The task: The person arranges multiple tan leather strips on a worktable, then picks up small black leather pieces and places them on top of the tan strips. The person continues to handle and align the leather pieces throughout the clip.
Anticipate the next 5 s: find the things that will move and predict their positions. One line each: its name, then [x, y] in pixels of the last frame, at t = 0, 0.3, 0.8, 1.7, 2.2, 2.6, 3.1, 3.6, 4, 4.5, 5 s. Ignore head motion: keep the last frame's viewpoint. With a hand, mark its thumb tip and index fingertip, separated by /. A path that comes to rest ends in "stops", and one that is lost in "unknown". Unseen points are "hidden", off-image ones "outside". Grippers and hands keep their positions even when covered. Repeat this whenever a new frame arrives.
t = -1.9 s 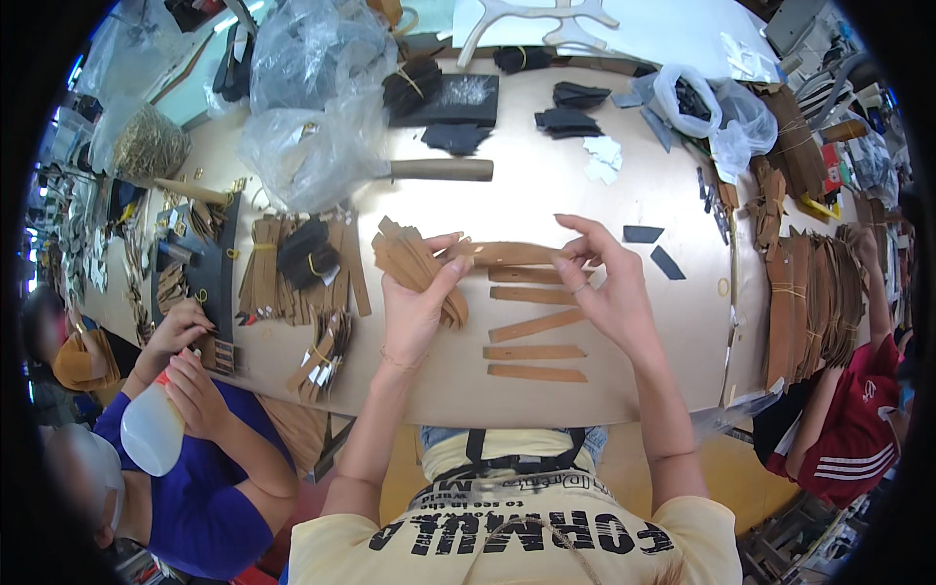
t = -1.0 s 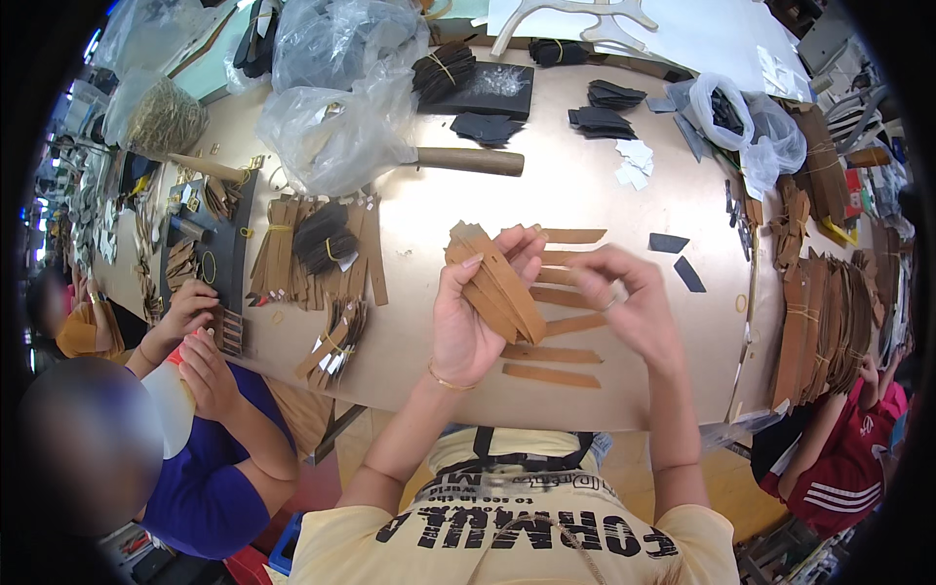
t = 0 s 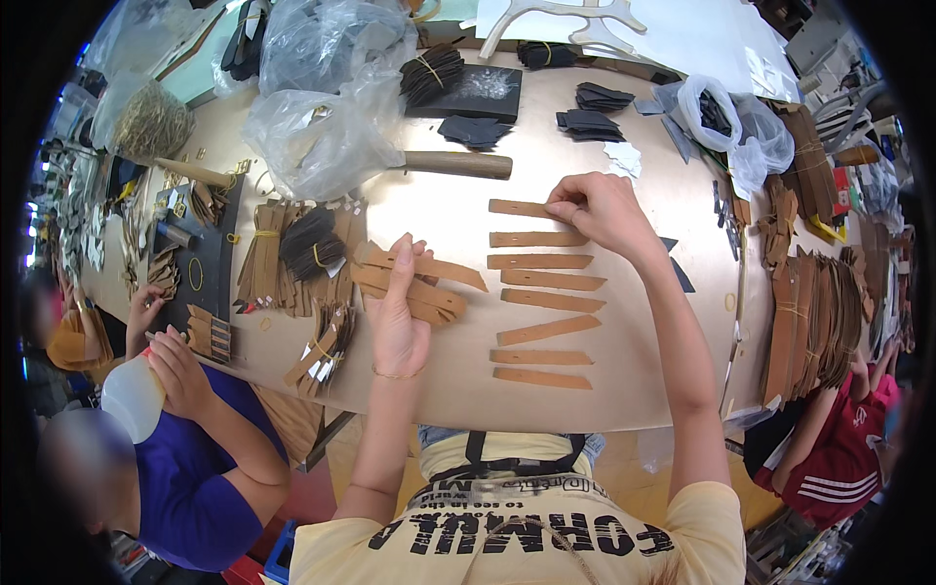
bunch of tan leather strips: [409, 285] [416, 287] [458, 289] [402, 395] [499, 372] [483, 361] [493, 345] [464, 241] [434, 158] [416, 148] [405, 227]
tan leather strip: hidden hidden hidden hidden hidden hidden hidden [538, 262] [531, 202] [535, 207] [532, 194]
left hand: [403, 254]/[403, 238] [406, 256]/[410, 239] [464, 268]/[456, 241] [436, 386]/[433, 380] [483, 344]/[528, 325] [460, 337]/[501, 309] [538, 370]/[527, 324] [504, 285]/[494, 231] [470, 179]/[451, 177] [462, 173]/[442, 166] [461, 249]/[442, 229]
right hand: [555, 209]/[555, 208] [535, 209]/[540, 211] [578, 229]/[556, 239] [567, 419]/[575, 405] [582, 380]/[566, 380] [566, 386]/[546, 387] [562, 394]/[566, 378] [551, 247]/[549, 220] [571, 195]/[576, 193] [566, 210]/[575, 205] [548, 231]/[549, 201]

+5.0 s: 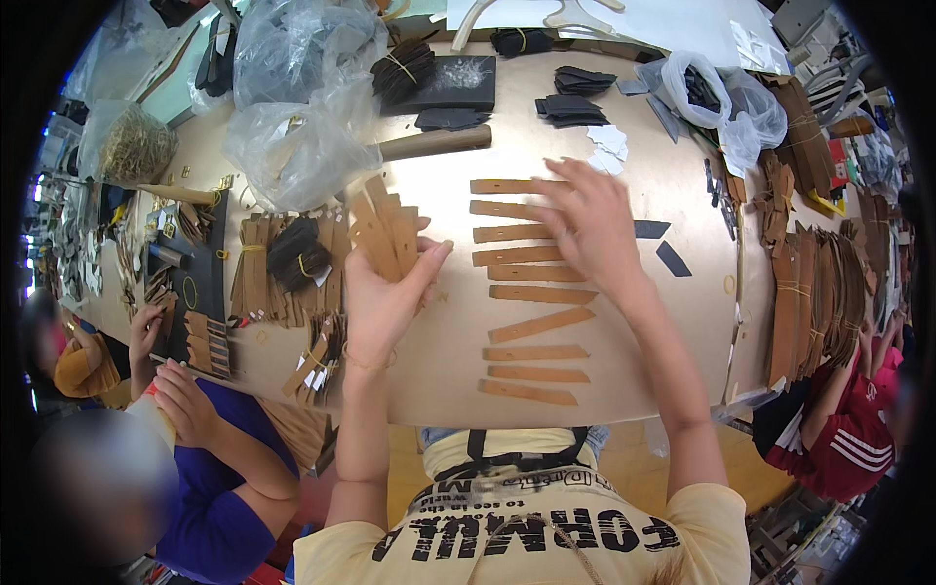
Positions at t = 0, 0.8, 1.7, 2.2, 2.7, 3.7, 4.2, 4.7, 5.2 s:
bunch of tan leather strips: [386, 231] [373, 289] [425, 307] [448, 315] [438, 332] [384, 381] [391, 367] [387, 358] [399, 367]
tan leather strip: [537, 273] [513, 278] [532, 275] stops
tan leather strip: [543, 294] [513, 298] [537, 296] stops
tan leather strip: hidden hidden hidden hidden [473, 336] [499, 403] [502, 394] [537, 394] [537, 394]
black slanted leather piece: [651, 230] [651, 230] [651, 230] [651, 230] [651, 230] [651, 230] [651, 230] [644, 225] [702, 189]
left hand: [444, 249]/[424, 230] [435, 301]/[418, 279] [413, 292]/[444, 265] [435, 298]/[461, 259] [451, 319]/[469, 288] [387, 366]/[401, 349] [390, 348]/[402, 331] [384, 340]/[395, 321] [399, 347]/[409, 330]
right hand: [534, 222]/[533, 191] [514, 301]/[526, 233] [524, 288]/[532, 242] [507, 338]/[500, 344] [496, 377]/[504, 365] [485, 420]/[492, 364] [481, 402]/[485, 343] [612, 259]/[626, 214] [683, 198]/[696, 180]

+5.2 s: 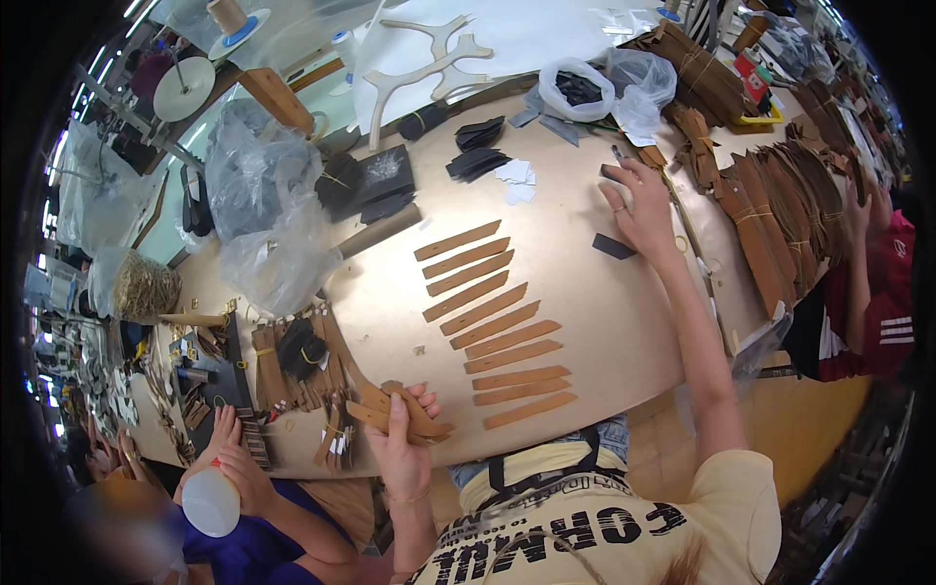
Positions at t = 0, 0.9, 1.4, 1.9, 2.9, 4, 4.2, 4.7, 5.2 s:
bunch of tan leather strips: [398, 415] [396, 408] [385, 414] [398, 400] [431, 405] [419, 372] [364, 389] [388, 390] [407, 382]
tan leather strip: [458, 240] [458, 240] [462, 237] [488, 226] [540, 205] stops
tan leather strip: [467, 257] [467, 257] [471, 255] [496, 244] [547, 222] stops
tan leather strip: [469, 273] [469, 273] [476, 270] [501, 259] [552, 238] stops
tan leather strip: [467, 295] [467, 295] [468, 294] [493, 283] [547, 259] stops
tan leather strip: [484, 309] [484, 309] [494, 304] [519, 294] [566, 274] stops
tan leather strip: [494, 325] [494, 325] [507, 319] [530, 310] [577, 290] stops
tan leather strip: [512, 338] [512, 338] [512, 338] [512, 338] [578, 317] [589, 309] stops
tan leather strip: [513, 355] [513, 355] [513, 355] [513, 355] [577, 336] [539, 336] stops
tan leather strip: [521, 377] [521, 377] [521, 377] [521, 377] [583, 358] [563, 353] stops
tan leather strip: [522, 390] [522, 390] [522, 390] [522, 390] [582, 371] [567, 364] stops
tan leather strip: [529, 409] [529, 409] [529, 409] [529, 409] [562, 397] [543, 385] stops
tan leather strip: hidden hidden hidden hidden hidden [450, 331] [460, 326] [433, 323] [436, 321]
black slanted leather piece: [613, 246] [637, 222] [658, 216] stops
left hand: [392, 398]/[400, 384] [395, 396]/[409, 385] [382, 400]/[391, 387] [396, 387]/[402, 372] [431, 394]/[445, 381] [413, 359]/[420, 331] [351, 375]/[354, 347] [375, 376]/[382, 347] [413, 387]/[398, 337]
right hand: [605, 191]/[612, 169] [641, 241]/[652, 230] [418, 319]/[414, 269] unknown

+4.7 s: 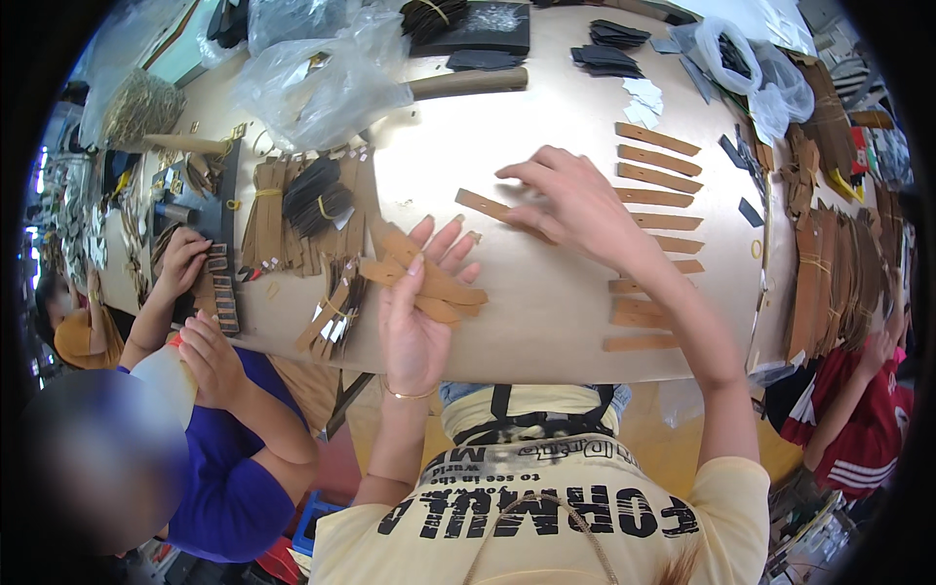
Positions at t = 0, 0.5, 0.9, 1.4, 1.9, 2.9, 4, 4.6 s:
bunch of tan leather strips: [421, 278] [450, 275] [432, 301] [426, 301] [428, 296] [408, 308] [398, 236] [426, 297]
tan leather strip: hidden hidden [450, 289] [473, 271] [516, 242] stops
tan leather strip: hidden hidden hidden hidden [437, 271] [499, 268] [510, 265] [510, 265]
left hand: [413, 257]/[427, 221] [460, 284]/[453, 215] [451, 303]/[427, 248] [444, 294]/[421, 252] [431, 277]/[422, 232] [408, 286]/[406, 250] [374, 214]/[392, 177] [413, 272]/[434, 226]
right hand: [513, 216]/[509, 184] [530, 289]/[527, 253] [473, 313]/[485, 291] [515, 283]/[520, 260] [487, 318]/[496, 285] [541, 275]/[540, 250] [553, 186]/[564, 180] [506, 290]/[505, 270]

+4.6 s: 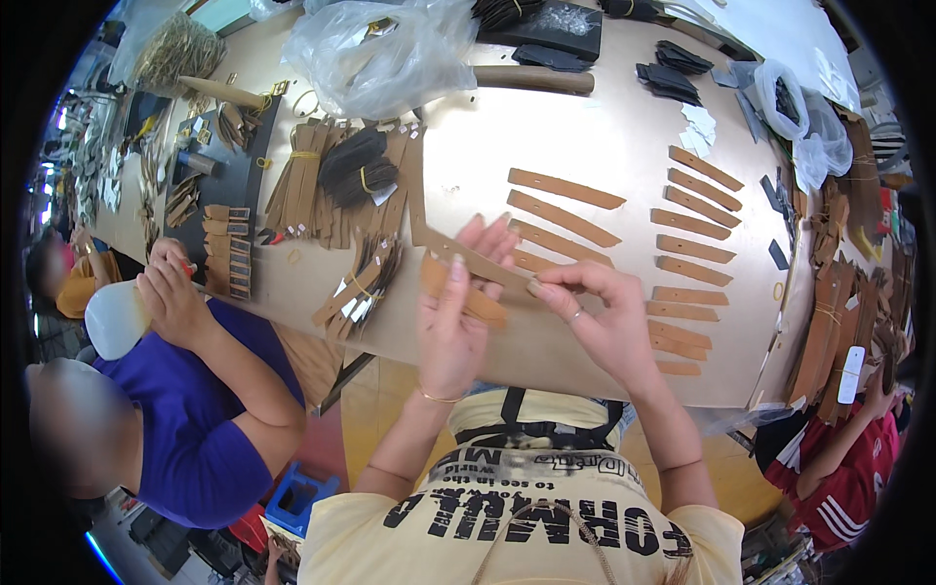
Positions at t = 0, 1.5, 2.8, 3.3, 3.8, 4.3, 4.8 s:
bunch of tan leather strips: [462, 290] [461, 239] hidden hidden hidden hidden hidden
tan leather strip: [480, 265] [546, 304] [546, 304] [536, 304] [545, 306] [582, 313] [582, 313]
tan leather strip: hidden [470, 229] [568, 151] stops
tan leather strip: hidden hidden [530, 328] [529, 328] [535, 332] [567, 341] [567, 341]
left hand: [455, 261]/[480, 218] [460, 235]/[481, 155] [461, 330]/[447, 282] [547, 376]/[531, 312] [545, 367]/[532, 307] [543, 304]/[537, 234] [549, 290]/[527, 216]
right hand: [543, 294]/[545, 273] [513, 247]/[519, 237] [548, 337]/[554, 313] [674, 302]/[685, 286] [617, 302]/[638, 247] [596, 298]/[630, 248] [768, 215]/[773, 201]

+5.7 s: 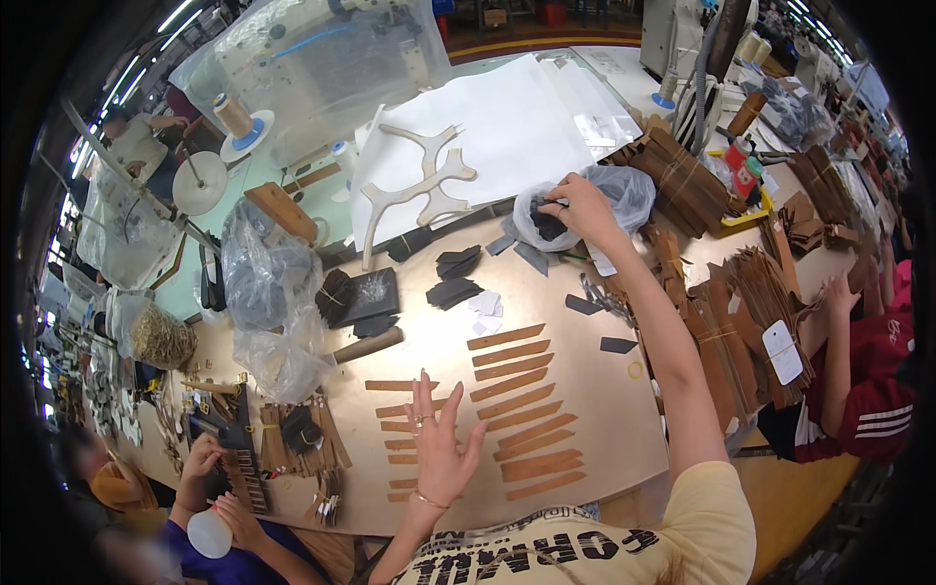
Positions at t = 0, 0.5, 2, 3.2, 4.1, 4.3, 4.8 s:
small narrow black strip: [551, 202] [576, 196] [606, 410] [581, 363] [589, 348] [600, 357] [601, 359]
left hand: [482, 426]/[459, 387] [481, 429]/[464, 389] [593, 414]/[594, 403] [574, 381]/[578, 367] [543, 352]/[546, 340] [593, 366]/[597, 354] [593, 367]/[598, 356]
right hand: [544, 212]/[551, 203] [580, 189]/[576, 193] [620, 408]/[621, 401] [589, 380]/[589, 376] [603, 365]/[603, 363] stops

